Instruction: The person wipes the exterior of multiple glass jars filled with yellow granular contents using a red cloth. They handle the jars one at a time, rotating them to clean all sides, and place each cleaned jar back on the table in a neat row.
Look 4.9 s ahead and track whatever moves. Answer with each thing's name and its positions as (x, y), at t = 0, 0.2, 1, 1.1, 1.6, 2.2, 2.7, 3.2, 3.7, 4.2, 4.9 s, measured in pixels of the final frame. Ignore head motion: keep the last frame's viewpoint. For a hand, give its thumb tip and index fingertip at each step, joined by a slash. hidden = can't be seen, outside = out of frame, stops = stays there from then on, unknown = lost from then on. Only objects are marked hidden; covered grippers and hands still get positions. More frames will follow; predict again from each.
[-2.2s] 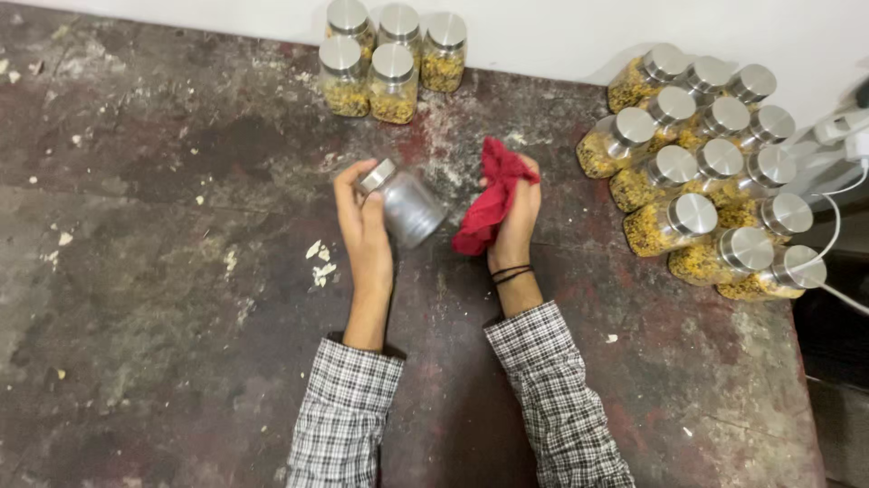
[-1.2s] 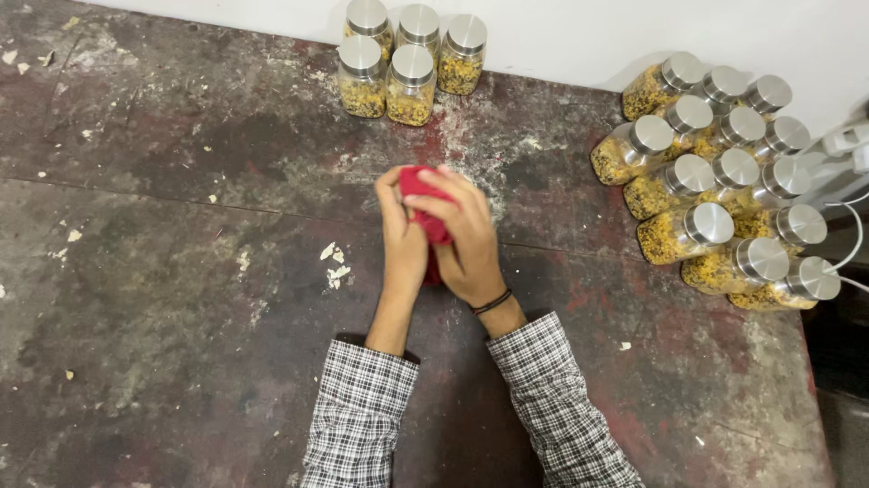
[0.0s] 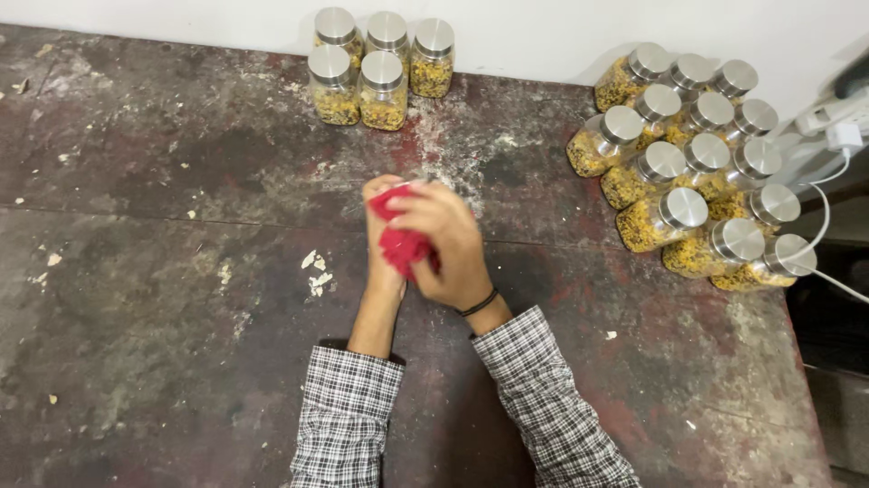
red cloth: (402, 233) (408, 228) (435, 211) (473, 201) (467, 221) (487, 211) (459, 216) (457, 203) (429, 218) (471, 218) (469, 202)
empty glass jar with steel lid: (410, 210) (415, 203) (423, 182) (444, 197) (432, 236) (450, 209) (434, 216) (433, 196) (414, 202) (444, 211) (431, 184)
left hand: (392, 191)/(395, 178) (397, 196)/(403, 180) (422, 198)/(410, 158) (446, 216)/(436, 166) (422, 205)/(440, 204) (460, 225)/(438, 179) (433, 220)/(433, 189) (444, 213)/(424, 178) (421, 198)/(412, 172) (449, 228)/(439, 196) (439, 205)/(408, 164)
right hand: (414, 242)/(394, 224) (424, 233)/(406, 214) (445, 211)/(434, 184) (474, 197)/(474, 169) (469, 217)/(464, 205) (467, 191)/(487, 158) (463, 193)/(460, 177) (460, 201)/(455, 186) (426, 219)/(424, 193) (480, 201)/(476, 191) (492, 193)/(484, 167)

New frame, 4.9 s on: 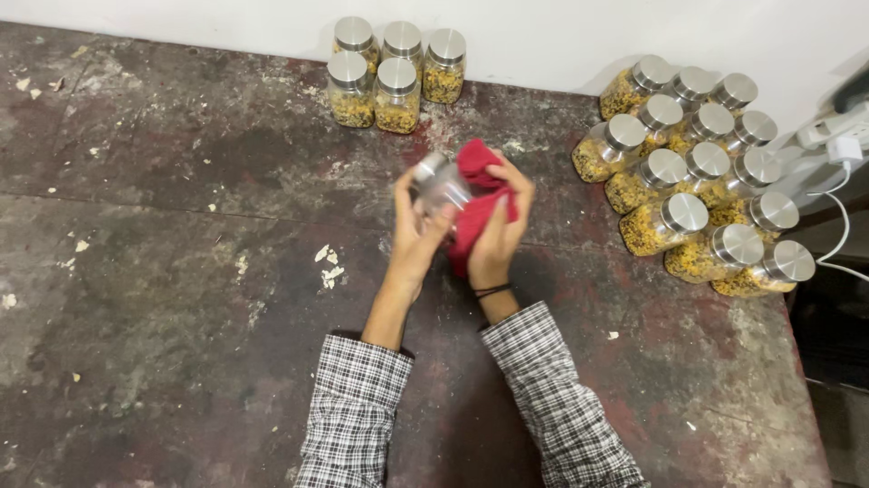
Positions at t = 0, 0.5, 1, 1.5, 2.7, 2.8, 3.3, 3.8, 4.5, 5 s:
red cloth: (479, 203) (459, 199) (481, 205) (444, 215) (464, 229) (439, 219) (462, 208) (427, 220) (408, 194) (432, 195)
empty glass jar with steel lid: (443, 187) (425, 177) (443, 201) (402, 177) (421, 196) (395, 190) (435, 196) (373, 169) (388, 172) (404, 175)
left hand: (450, 206)/(421, 169) (430, 194)/(393, 157) (464, 223)/(436, 168) (405, 190)/(365, 164) (420, 198)/(390, 169) (393, 191)/(369, 175) (461, 218)/(420, 160) (372, 179)/(341, 162) (396, 182)/(357, 160) (424, 189)/(379, 147)
right hand: (501, 195)/(494, 171) (476, 197)/(479, 159) (503, 184)/(496, 155) (448, 204)/(455, 163) (435, 229)/(441, 183) (432, 223)/(437, 174) (476, 185)/(461, 173) (433, 211)/(432, 171) (421, 215)/(402, 176) (440, 199)/(444, 157)

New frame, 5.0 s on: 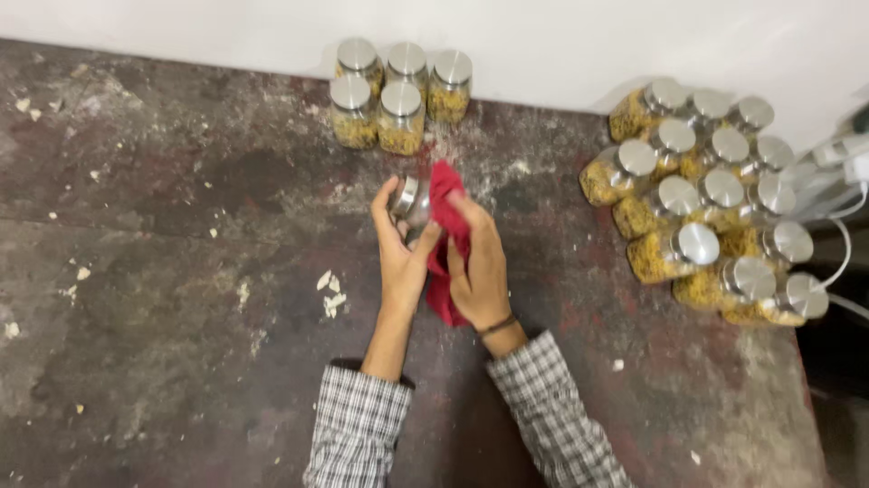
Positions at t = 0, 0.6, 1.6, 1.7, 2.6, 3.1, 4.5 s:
red cloth: (445, 230) (481, 239) (453, 246) (453, 243) (481, 220) (491, 234) (431, 286)
empty glass jar with steel lid: (415, 205) (451, 237) (429, 223) (428, 219) (438, 236) (448, 217) (469, 161)
left hand: (435, 220)/(390, 175) (454, 246)/(431, 197) (429, 232)/(424, 201) (429, 231)/(425, 200) (458, 247)/(430, 204) (458, 244)/(446, 218) (472, 152)/(514, 100)
right hand: (453, 235)/(458, 192) (490, 224)/(483, 205) (480, 228)/(469, 205) (484, 229)/(477, 205) (496, 234)/(502, 215) (496, 247)/(509, 225) (440, 263)/(445, 244)

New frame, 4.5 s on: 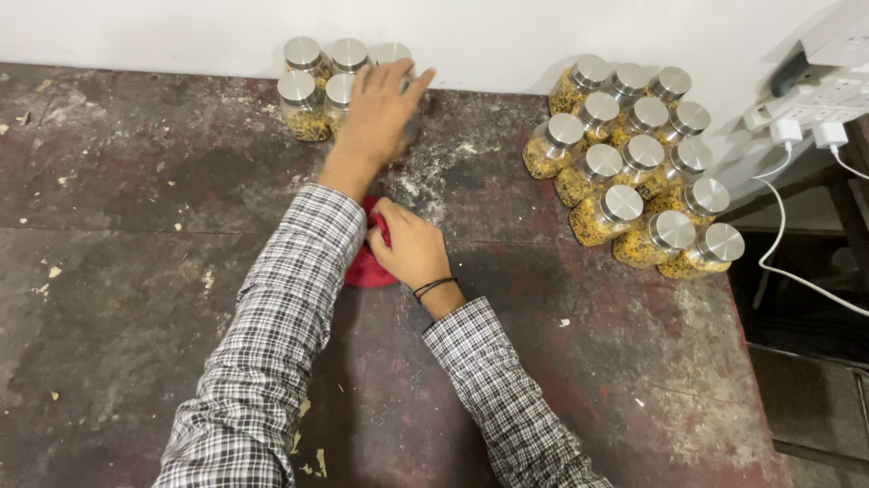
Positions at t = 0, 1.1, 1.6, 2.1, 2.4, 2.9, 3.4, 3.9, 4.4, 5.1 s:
red cloth: (369, 252) (365, 263) (401, 202) (385, 215) (369, 221) (369, 218) (401, 209) (401, 209) (388, 209) (352, 220)
empty glass jar with steel lid: (399, 133) (392, 105) stops
glass jar of yellow grains: (553, 146) (359, 197) (363, 211) (359, 223) (345, 210) (335, 209) (376, 230) (377, 231) (367, 232) (342, 227)
left hand: (400, 124)/(429, 70) (350, 204)/(313, 164) (347, 222)/(330, 179) (337, 216)/(347, 192) (347, 217)/(330, 178) (346, 222)/(321, 179) (376, 225)/(365, 191) (368, 225)/(368, 193) (348, 217)/(357, 187) (314, 202)/(339, 198)
right hand: (375, 229)/(380, 211) (364, 242)/(367, 209) (405, 200)/(406, 173) (388, 206)/(384, 180) (369, 228)/(363, 200) (371, 227)/(371, 193) (401, 202)/(398, 180) (402, 205)/(397, 184) (387, 211)/(385, 184) (361, 231)/(357, 200)

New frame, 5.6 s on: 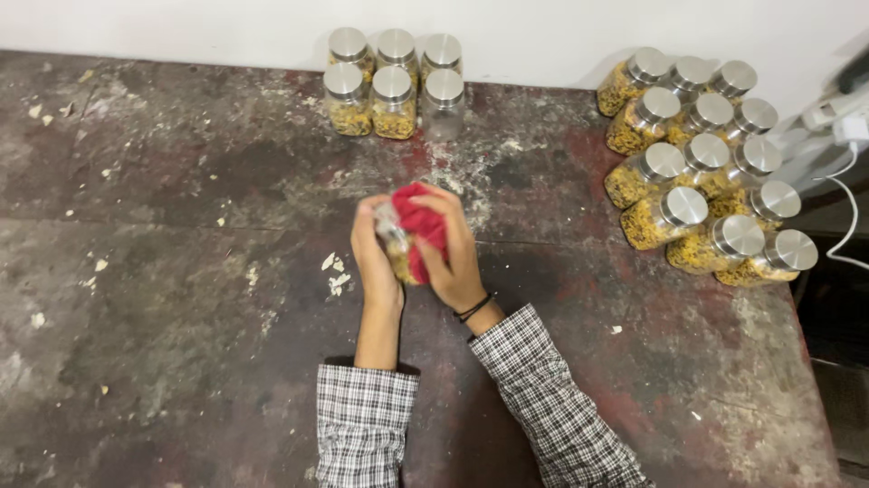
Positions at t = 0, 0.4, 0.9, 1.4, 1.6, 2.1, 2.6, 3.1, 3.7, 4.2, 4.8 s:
red cloth: (420, 224) (448, 223) (397, 237) (437, 219) (393, 242) (452, 212) (456, 202) (416, 228) (465, 217) (476, 209) (438, 206)
glass jar of yellow grains: (396, 241) (425, 259) (393, 219) (414, 249) (382, 224) (434, 264) (446, 257) (371, 213) (434, 234) (441, 215) (410, 219)
left hand: (367, 210)/(393, 205) (404, 217)/(423, 220) (387, 211)/(389, 197) (380, 209)/(406, 207) (351, 214)/(369, 199) (405, 210)/(430, 212) (438, 230)/(444, 221) (317, 228)/(338, 188) (412, 209)/(429, 213) (439, 224)/(423, 192) (426, 211)/(399, 193)
right hand: (423, 242)/(414, 206) (455, 215)/(441, 191) (398, 252)/(383, 226) (443, 221)/(432, 194) (398, 258)/(379, 235) (460, 200)/(443, 187) (466, 195)/(440, 183) (422, 229)/(427, 187) (469, 216)/(471, 193) (495, 198)/(475, 184) (444, 218)/(430, 192)

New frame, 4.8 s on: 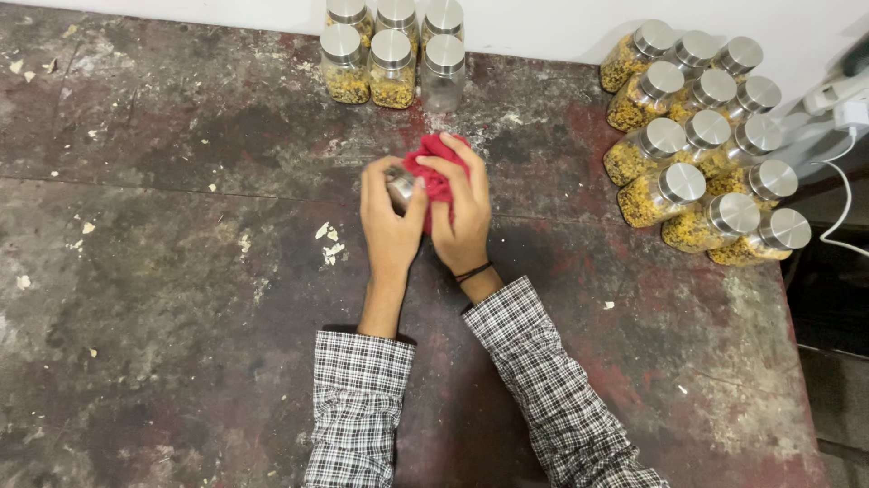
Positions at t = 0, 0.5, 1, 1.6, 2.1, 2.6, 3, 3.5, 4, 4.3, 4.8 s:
red cloth: (436, 174) (437, 181) (474, 174) (460, 178) (428, 175) (478, 179) (478, 180) (388, 242) (401, 238) (410, 231) (452, 255)
glass jar of yellow grains: (406, 187) (401, 161) (441, 190) (424, 181) (401, 151) (445, 185) (447, 178) (317, 135) (363, 107) (372, 108) (369, 120)
left hand: (423, 179)/(395, 160) (368, 176)/(373, 159) (441, 194)/(431, 163) (425, 185)/(411, 151) (391, 167)/(394, 158) (439, 190)/(441, 165) (447, 189)/(424, 161) (348, 159)/(265, 139) (372, 129)/(357, 69) (376, 129)/(361, 71) (625, 211)/(650, 165)
right hand: (441, 186)/(428, 158) (439, 181)/(448, 147) (481, 174)/(475, 141) (464, 178)/(458, 150) (435, 191)/(427, 159) (490, 165)/(480, 140) (494, 161)/(459, 146) (391, 236)/(383, 202) (400, 229)/(401, 194) (410, 218)/(406, 189) (464, 288)/(458, 253)

